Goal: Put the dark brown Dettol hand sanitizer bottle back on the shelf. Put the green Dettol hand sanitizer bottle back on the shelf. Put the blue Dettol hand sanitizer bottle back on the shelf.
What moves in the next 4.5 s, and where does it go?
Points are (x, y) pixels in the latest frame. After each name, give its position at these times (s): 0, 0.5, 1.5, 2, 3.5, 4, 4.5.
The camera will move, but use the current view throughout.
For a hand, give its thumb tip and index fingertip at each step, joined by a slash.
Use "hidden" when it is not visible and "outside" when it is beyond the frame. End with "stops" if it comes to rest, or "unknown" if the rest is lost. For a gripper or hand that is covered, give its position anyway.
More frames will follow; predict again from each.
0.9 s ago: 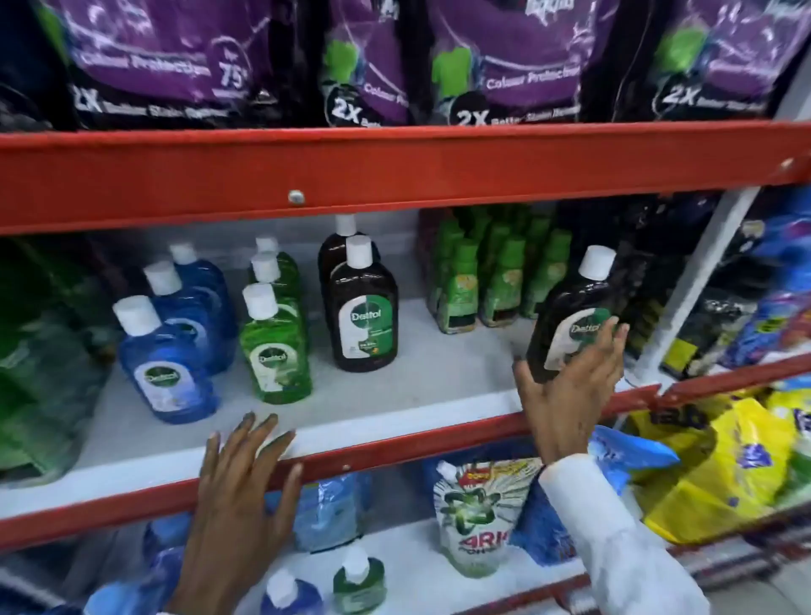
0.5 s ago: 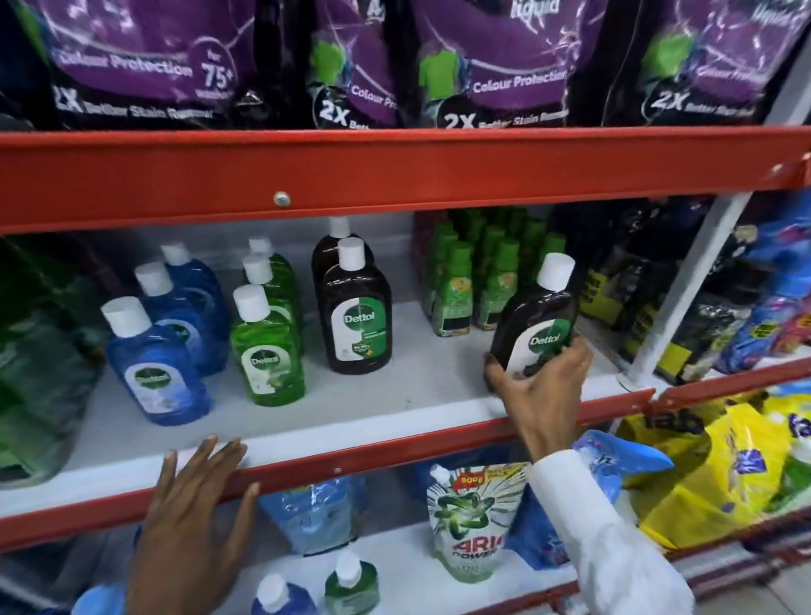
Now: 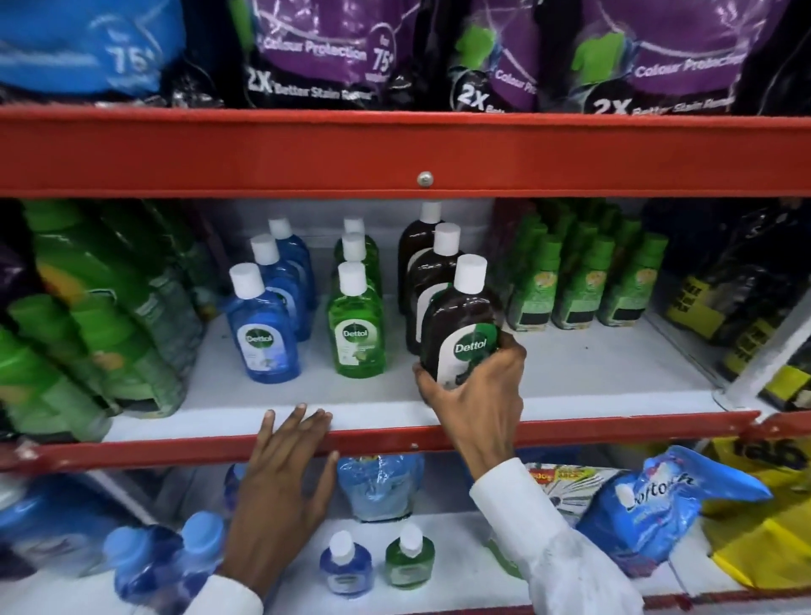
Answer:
green Dettol bottle: (409, 559) (409, 559) (365, 373) (352, 368) (335, 366) stops
blue Dettol bottle: (345, 567) (345, 567) (345, 567) (345, 567) (265, 484) (240, 375) (254, 370)
left hand: (334, 455)/(329, 419) (287, 462)/(284, 423) (284, 467)/(290, 428) (282, 474)/(289, 425) (164, 476)/(169, 436) (160, 476)/(168, 433) (219, 410)/(215, 383)
right hand: (415, 368)/(491, 340) (439, 459)/(461, 424) (357, 386)/(374, 328) (345, 371)/(361, 331) (260, 505)/(270, 444) (234, 373)/(237, 327) (265, 413)/(275, 379)

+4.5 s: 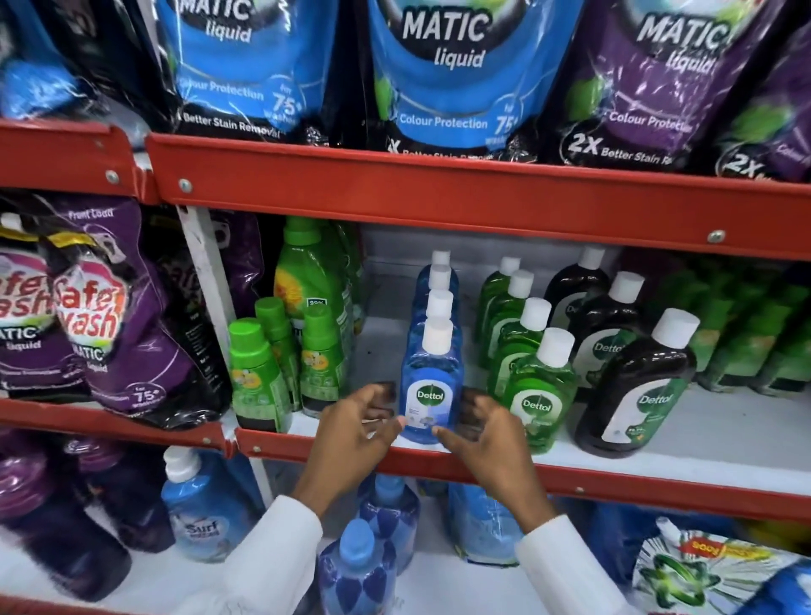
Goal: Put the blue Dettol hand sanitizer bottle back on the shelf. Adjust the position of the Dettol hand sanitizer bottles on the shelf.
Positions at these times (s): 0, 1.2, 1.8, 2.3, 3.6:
left hand: (402, 422)/(399, 395) (463, 446)/(473, 436) (517, 431)/(503, 411) (520, 436)/(508, 413) (616, 429)/(606, 412)
right hand: (434, 431)/(445, 399) (552, 448)/(564, 420) (553, 434)/(544, 417) (553, 438)/(544, 414) (656, 446)/(652, 425)

